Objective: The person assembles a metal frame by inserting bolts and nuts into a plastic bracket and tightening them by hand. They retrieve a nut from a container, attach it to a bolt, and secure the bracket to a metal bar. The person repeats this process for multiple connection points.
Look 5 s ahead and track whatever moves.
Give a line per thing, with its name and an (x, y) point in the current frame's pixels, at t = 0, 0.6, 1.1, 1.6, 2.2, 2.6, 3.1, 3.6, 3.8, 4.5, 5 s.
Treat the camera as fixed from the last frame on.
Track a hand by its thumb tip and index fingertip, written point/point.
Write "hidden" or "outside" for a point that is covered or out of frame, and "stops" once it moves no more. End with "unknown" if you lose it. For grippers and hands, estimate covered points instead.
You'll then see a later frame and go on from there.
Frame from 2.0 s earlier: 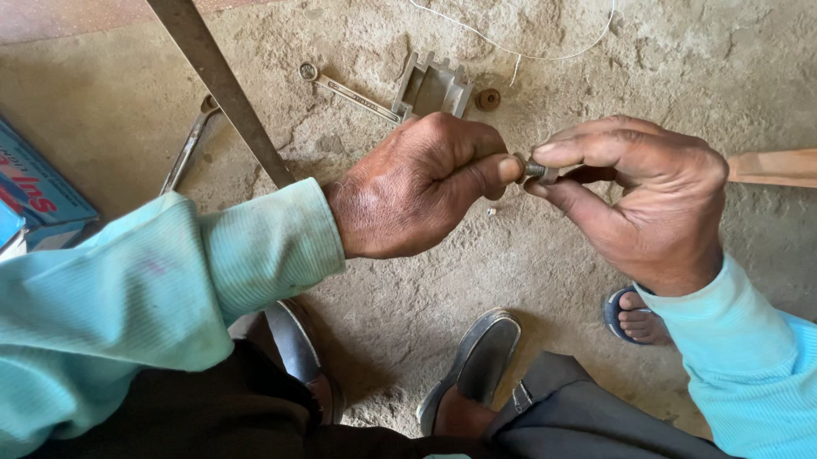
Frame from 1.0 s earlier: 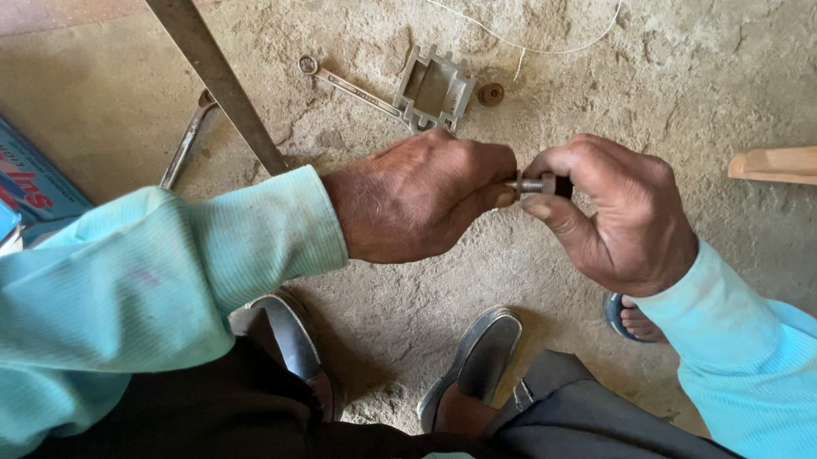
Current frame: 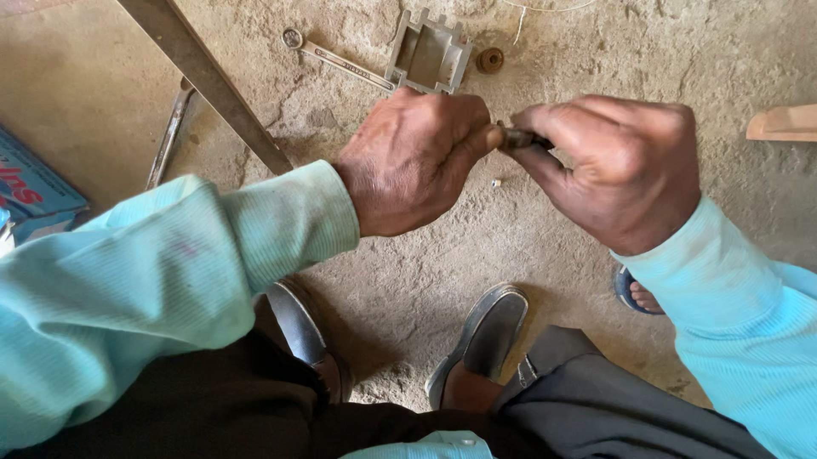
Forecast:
threaded steel bolt: (508, 136) (496, 139) (503, 149) (427, 187) (393, 198) (400, 200) (459, 169) (552, 156) (556, 161) (583, 162) (571, 167)
dark hex nut: (525, 138) (542, 125) (537, 149) (507, 183) (488, 205) (491, 179) (629, 147) (666, 149) (674, 149) (635, 162) hidden
small metal washer: (500, 134) (487, 141) (495, 181) (498, 202) (466, 220) stops
left hand: (496, 133)/(469, 157) (487, 133)/(474, 170) (490, 148)/(484, 173) (420, 182)/(404, 212) (386, 195)/(373, 217) (393, 202)/(382, 217) (452, 177)/(449, 183) (548, 182)/(561, 150) (552, 194)/(564, 157) (565, 186)/(567, 175) (564, 191)/(579, 161)
right hand: (502, 145)/(521, 120) (526, 136)/(540, 109) (490, 170)/(486, 142) (495, 213)/(502, 202) (476, 228)/(468, 211) (493, 196)/(469, 178) (616, 164)/(641, 121) (666, 139)/(705, 112) (666, 138)/(710, 115) (615, 161)/(652, 122) (633, 161)/(625, 182)

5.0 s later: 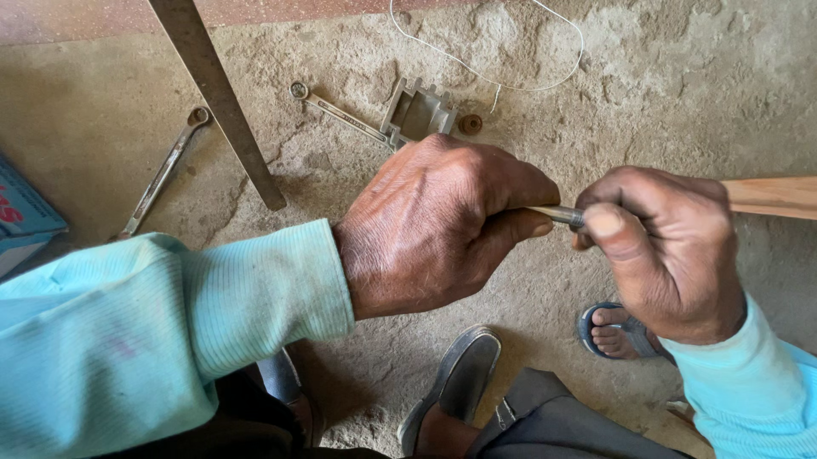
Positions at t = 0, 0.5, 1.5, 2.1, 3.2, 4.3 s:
threaded steel bolt: (549, 213) (516, 208) (499, 168) (523, 186) (504, 198) (414, 216)
dark hex nut: hidden hidden (543, 193) (549, 190) (534, 203) (491, 264)
left hand: (544, 230)/(554, 209) (505, 215)/(487, 218) (502, 181)/(490, 173) (503, 179)/(492, 204) (461, 193)/(461, 189) (420, 222)/(418, 213)
right hand: (593, 212)/(586, 230) (533, 217)/(521, 208) (523, 203)/(549, 173) (525, 199)/(557, 176) (524, 215)/(526, 231) (478, 278)/(477, 269)

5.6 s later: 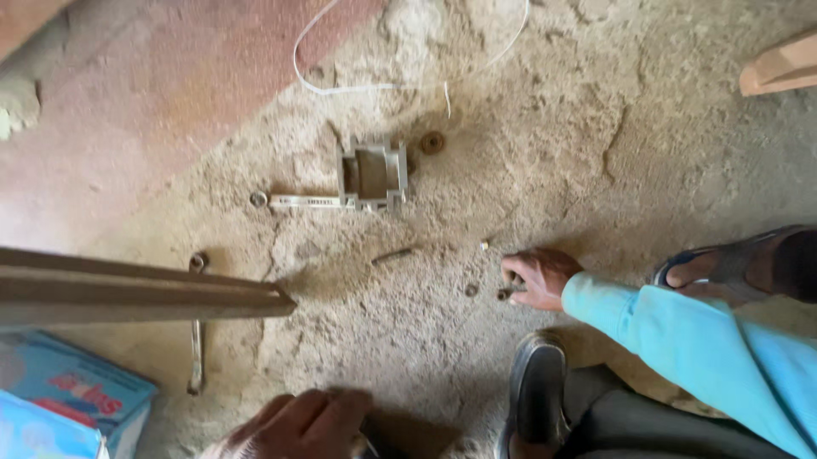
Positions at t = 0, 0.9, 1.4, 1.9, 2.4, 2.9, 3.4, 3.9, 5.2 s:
left hand: (343, 431)/(352, 401) outside outside unknown
right hand: (514, 301)/(515, 279) (515, 315)/(518, 306) outside unknown

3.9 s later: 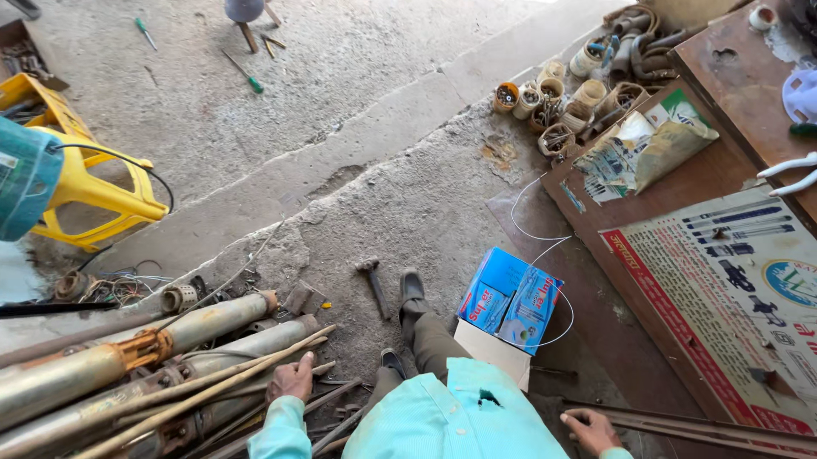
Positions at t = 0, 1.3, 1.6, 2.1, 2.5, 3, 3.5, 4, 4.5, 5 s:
left hand: (310, 352)/(304, 364) outside/(377, 12) outside outside (478, 25)/(473, 27) (497, 78)/(497, 80) (499, 92)/(501, 95) (499, 92)/(497, 93) (500, 95)/(499, 91) (510, 86)/(508, 86)
right hand: (541, 398)/(545, 401) (551, 109)/(551, 123) (547, 82)/(548, 88) (564, 38)/(567, 47) (520, 23)/(523, 28) (501, 58)/(499, 61) (506, 70)/(501, 70) (507, 73)/(501, 72) (510, 78)/(504, 77) (514, 82)/(510, 81)

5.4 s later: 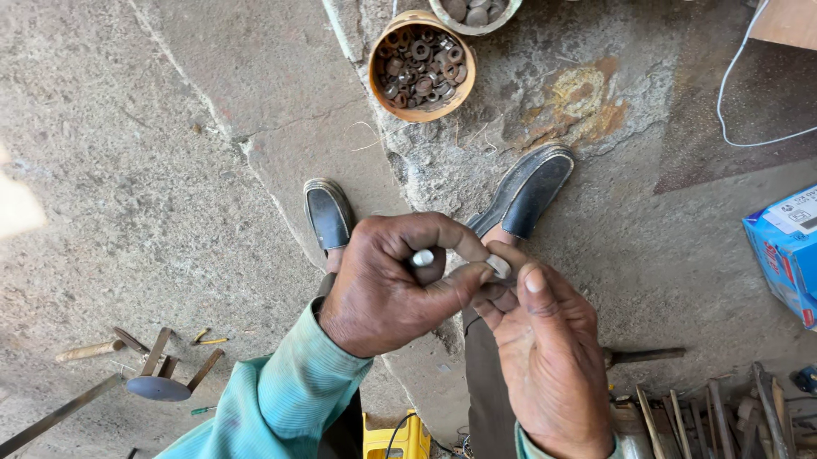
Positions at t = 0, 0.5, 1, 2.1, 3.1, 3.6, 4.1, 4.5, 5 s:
threaded steel bolt: (423, 258) (412, 312) (426, 319) (420, 323) (390, 338) (402, 336) (379, 341) stops
silver hex nut: (498, 266) (491, 279) (474, 301) (449, 314) (441, 318) (436, 327) (436, 328) (435, 324) (426, 330)
left hand: (484, 274)/(481, 263) (421, 328)/(438, 289) (419, 337)/(433, 314) (399, 322)/(399, 337) (374, 358)/(385, 330) (383, 345)/(376, 346) (376, 358)/(383, 342) stops
right hand: (537, 277)/(496, 248) (506, 297)/(487, 259) (484, 321)/(483, 281) (455, 332)/(453, 293) (445, 337)/(442, 297) (435, 345)/(436, 305) (446, 337)/(431, 326) (443, 340)/(434, 325) (457, 332)/(421, 335)

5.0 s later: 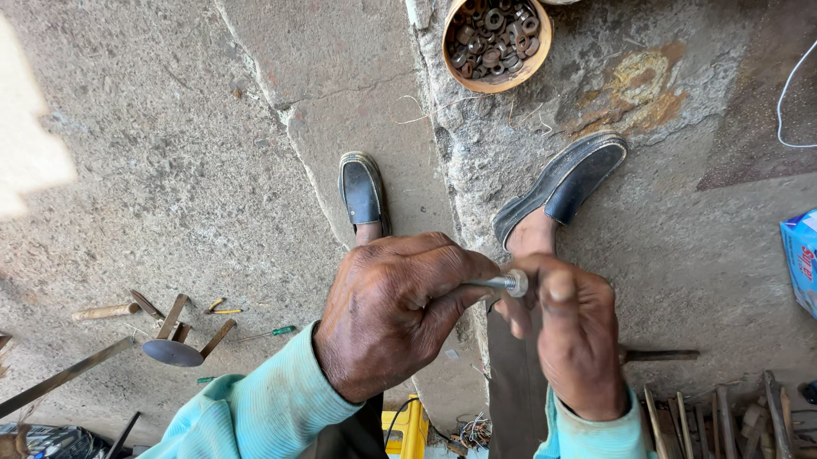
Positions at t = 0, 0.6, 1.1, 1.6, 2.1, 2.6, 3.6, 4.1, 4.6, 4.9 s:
threaded steel bolt: (485, 283) (485, 291) (490, 288) (492, 292) (473, 311) outside outside outside outside outside
silver hex nut: (516, 283) (519, 290) (516, 287) (517, 290) (497, 298) hidden hidden hidden hidden hidden
left hand: (485, 300)/(494, 279) (486, 305)/(496, 287) (491, 302)/(501, 284) (494, 309)/(508, 291) (477, 325)/(485, 297) outside outside outside outside outside
right hand: (557, 282)/(504, 290) (548, 253)/(502, 296) (528, 280)/(504, 299) (563, 276)/(501, 275) (504, 307)/(492, 286) outside outside outside outside outside

